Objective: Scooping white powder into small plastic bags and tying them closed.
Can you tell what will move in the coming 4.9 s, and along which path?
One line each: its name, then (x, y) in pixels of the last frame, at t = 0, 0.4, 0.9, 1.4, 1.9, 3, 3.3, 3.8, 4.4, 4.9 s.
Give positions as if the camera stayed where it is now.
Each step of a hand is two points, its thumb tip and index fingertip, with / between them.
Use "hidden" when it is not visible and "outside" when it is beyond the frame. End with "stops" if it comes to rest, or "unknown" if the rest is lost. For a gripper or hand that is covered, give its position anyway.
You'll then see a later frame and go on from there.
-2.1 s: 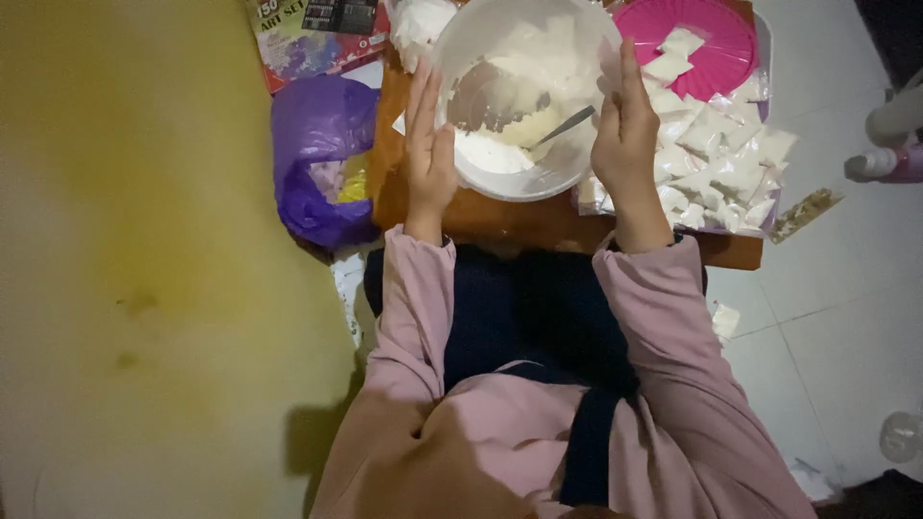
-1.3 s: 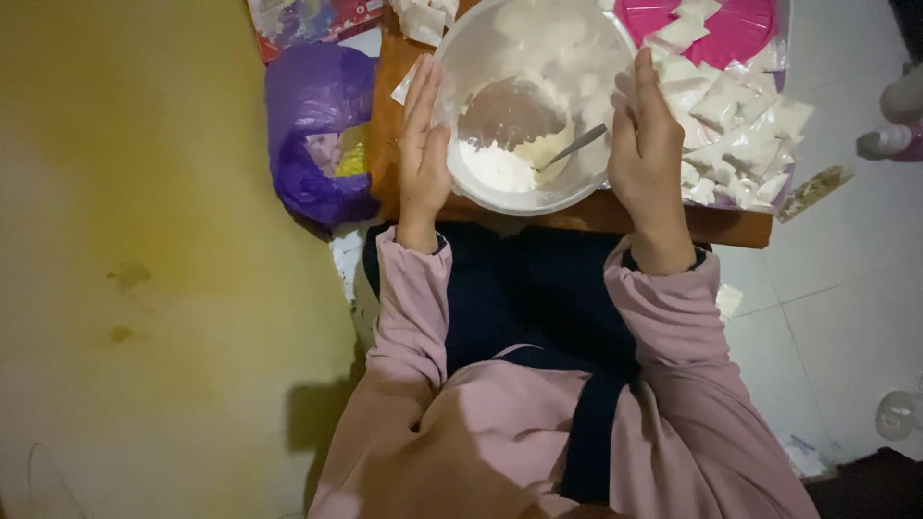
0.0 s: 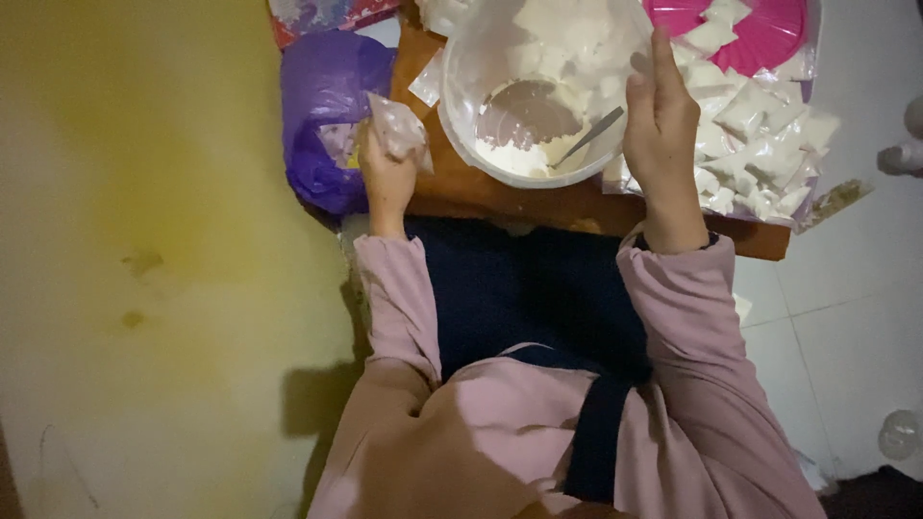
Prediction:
stack of small empty plastic bags: (399, 130) (469, 120) (533, 118) (537, 117) (535, 110) (428, 140) (432, 154) stops
small clear zip bag with red line: hidden hidden hidden (566, 101) (606, 77) (549, 108) (535, 119) (546, 127) (543, 118) (537, 127)
left hand: (417, 148)/(383, 112) (504, 141)/(468, 92) (559, 137)/(549, 78) (548, 142)/(549, 75) (537, 140)/(530, 66) (450, 144)/(424, 112) (417, 119)/(387, 74) (556, 146)/(537, 51) (535, 105)/(540, 108) (530, 107)/(525, 102)
right hand: (638, 79)/(657, 28) (578, 124)/(585, 118) (561, 128)/(560, 106) (556, 132)/(559, 119) (651, 69)/(648, 70) (561, 116)/(585, 87) (553, 115)/(591, 95) (571, 108)/(562, 103) (570, 115)/(568, 94) (559, 133)/(592, 104)

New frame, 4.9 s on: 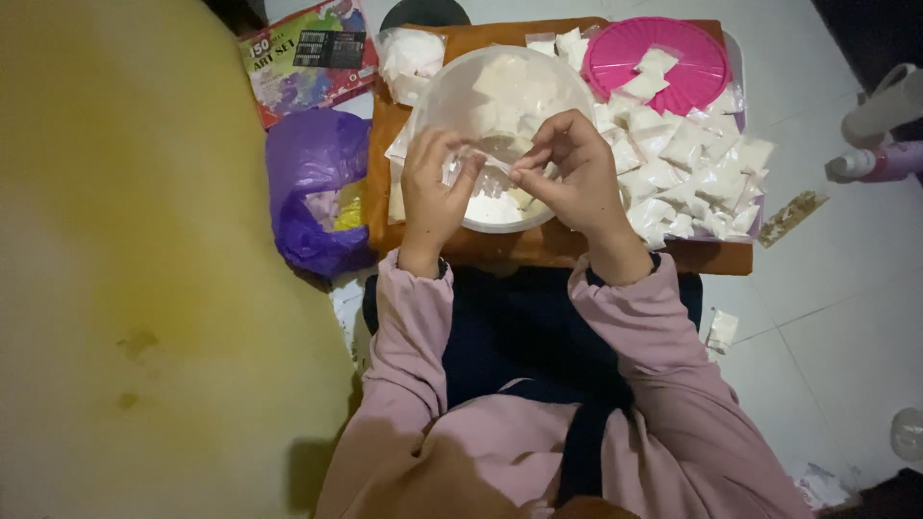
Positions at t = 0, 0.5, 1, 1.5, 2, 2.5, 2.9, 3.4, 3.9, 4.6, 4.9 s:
small clear zip bag with red line: (490, 167) (485, 170) (493, 172) (479, 168) (492, 155) (489, 146) (490, 160) (490, 164) (486, 167) (488, 179) (485, 188)
left hand: (480, 150)/(475, 147) (510, 185)/(481, 167) (497, 179)/(485, 163) (483, 171)/(467, 161) (486, 170)/(474, 130) (455, 142)/(456, 128) (520, 179)/(498, 116) (507, 182)/(499, 138) (512, 194)/(486, 146) (519, 180)/(486, 169) (508, 193)/(491, 169)
right hand: (512, 170)/(537, 143) (497, 173)/(523, 158) (516, 156)/(525, 153) (488, 186)/(481, 168) (520, 160)/(522, 163) (520, 151)/(523, 146) (514, 170)/(499, 159) (509, 173)/(492, 169) (507, 182)/(492, 177) (521, 174)/(502, 184) (572, 154)/(561, 136)

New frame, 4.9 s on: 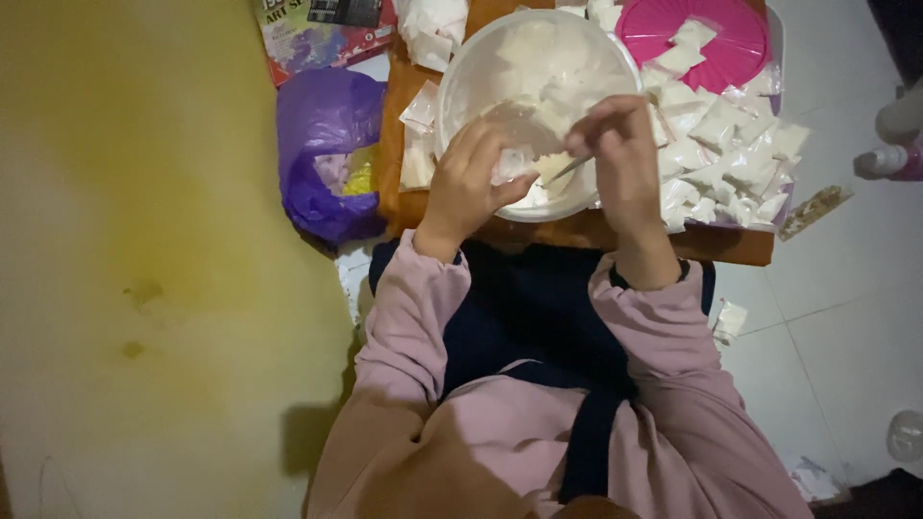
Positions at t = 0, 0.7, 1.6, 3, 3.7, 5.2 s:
translucent plastic bowl of white powder: (538, 114) (543, 138) (548, 128) stops
long metal spoon: (568, 169) (568, 169) (557, 169) (558, 128) (559, 128) (650, 104)
small clear zip bag with red line: (509, 164) (397, 184) (495, 178) (522, 153) (526, 160) (529, 148)
left hand: (533, 171)/(517, 144) (419, 185)/(423, 174) (532, 180)/(502, 176) (554, 156)/(522, 145) (557, 167)/(534, 147) (550, 163)/(528, 126)
right hand: (609, 133)/(597, 110) (517, 211)/(528, 201) (585, 168)/(588, 165) (578, 134)/(579, 127) (581, 120)/(582, 115) (729, 75)/(749, 67)

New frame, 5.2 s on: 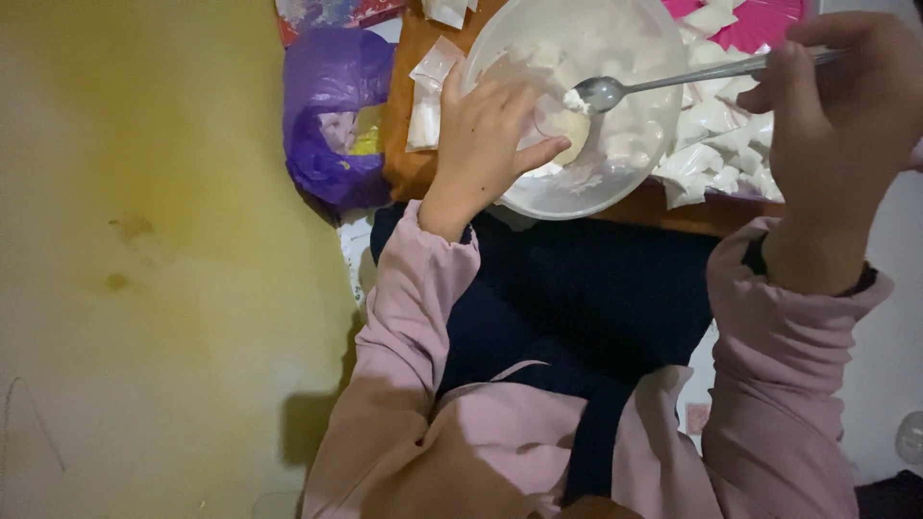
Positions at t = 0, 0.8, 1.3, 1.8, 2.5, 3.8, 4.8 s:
long metal spoon: (692, 76) (609, 139) (609, 141) (691, 88) (589, 97) stops
left hand: (569, 139)/(547, 96) (568, 126)/(545, 86) (576, 134)/(522, 115) (582, 164)/(530, 103) (578, 169)/(535, 109) (584, 168)/(541, 100) (586, 162)/(543, 102)
right hand: (783, 43)/(810, 34) (647, 134)/(654, 152) (653, 137)/(660, 153) (782, 83)/(787, 102) (608, 91)/(604, 78) (608, 83)/(604, 71) (608, 89)/(607, 82)

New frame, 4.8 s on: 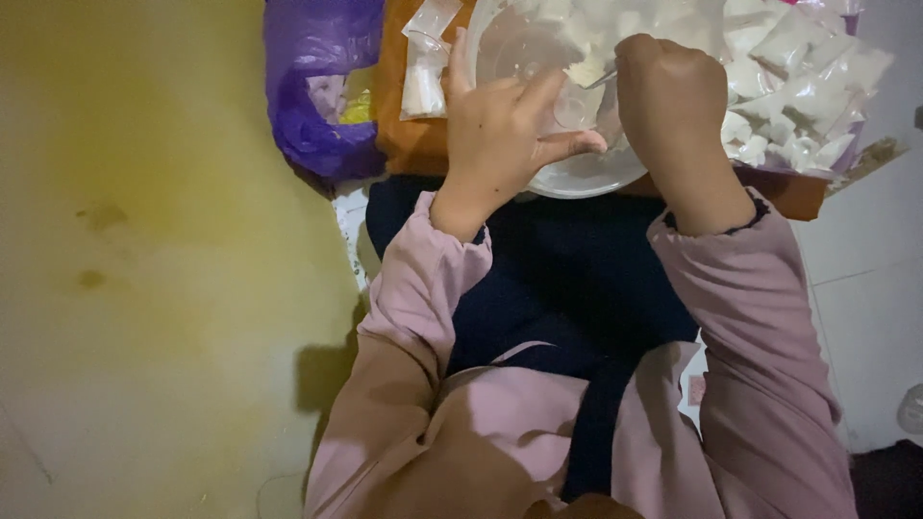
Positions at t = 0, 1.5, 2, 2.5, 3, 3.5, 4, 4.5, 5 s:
long metal spoon: (607, 76) (659, 53) (734, 65) (647, 129) (662, 125) (608, 62) (598, 72) stops
small clear zip bag with red line: (571, 107) (574, 110) (580, 107) (563, 107) (564, 110) (562, 104) (521, 98) (546, 101) (549, 103)
left hand: (611, 148)/(563, 78) (611, 142)/(561, 89) (604, 131)/(563, 84) (602, 123)/(564, 79) (598, 118)/(555, 87) (599, 123)/(553, 83) (569, 123)/(541, 89) (588, 128)/(553, 84) (586, 118)/(547, 97)
right hand: (631, 62)/(630, 54) (733, 18)/(735, 7) (863, 37)/(884, 23) (704, 123)/(708, 142) (735, 116)/(740, 145) (641, 50)/(635, 43) (627, 48)/(623, 51) (619, 59)/(615, 60) (629, 57)/(623, 49)

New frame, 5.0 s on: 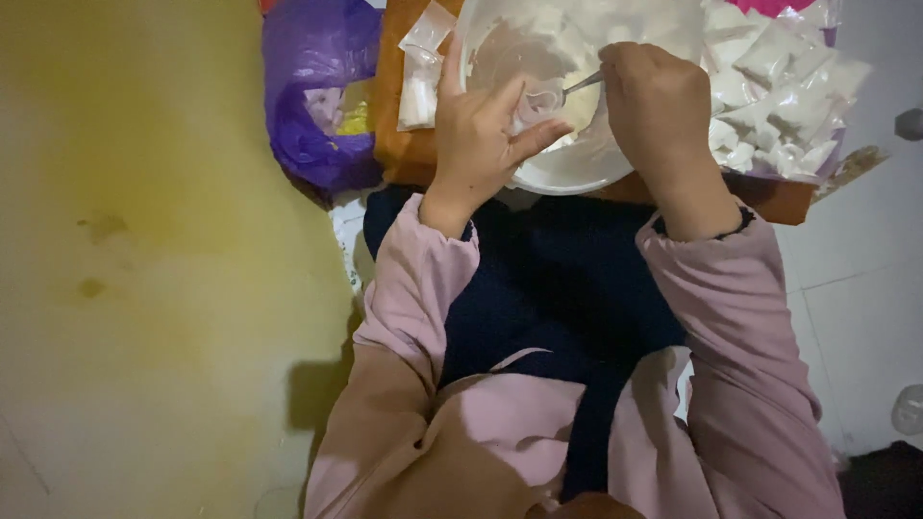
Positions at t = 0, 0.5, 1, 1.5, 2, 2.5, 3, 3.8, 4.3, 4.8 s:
long metal spoon: (588, 82) (591, 94) (589, 96) (631, 69) (701, 57) (672, 84) (599, 142) (580, 74) (584, 83) (585, 85)
small clear zip bag with red line: (538, 105) (548, 116) (552, 115) (554, 116) (557, 115) (555, 112) (540, 117) (552, 114) (546, 118) (544, 113)
left hand: (573, 119)/(536, 100) (583, 133)/(542, 100) (585, 132)/(544, 100) (587, 133)/(546, 97) (581, 133)/(543, 97) (583, 126)/(546, 96) (579, 123)/(537, 93) (590, 150)/(539, 96) (588, 150)/(535, 90) (584, 143)/(536, 90)
right hand: (615, 61)/(609, 54) (613, 73)/(616, 77) (611, 68)/(609, 67) (676, 28)/(677, 28) (842, 14)/(853, 2) (762, 35)/(769, 37) (639, 133)/(642, 155) (607, 58)/(600, 51) stops

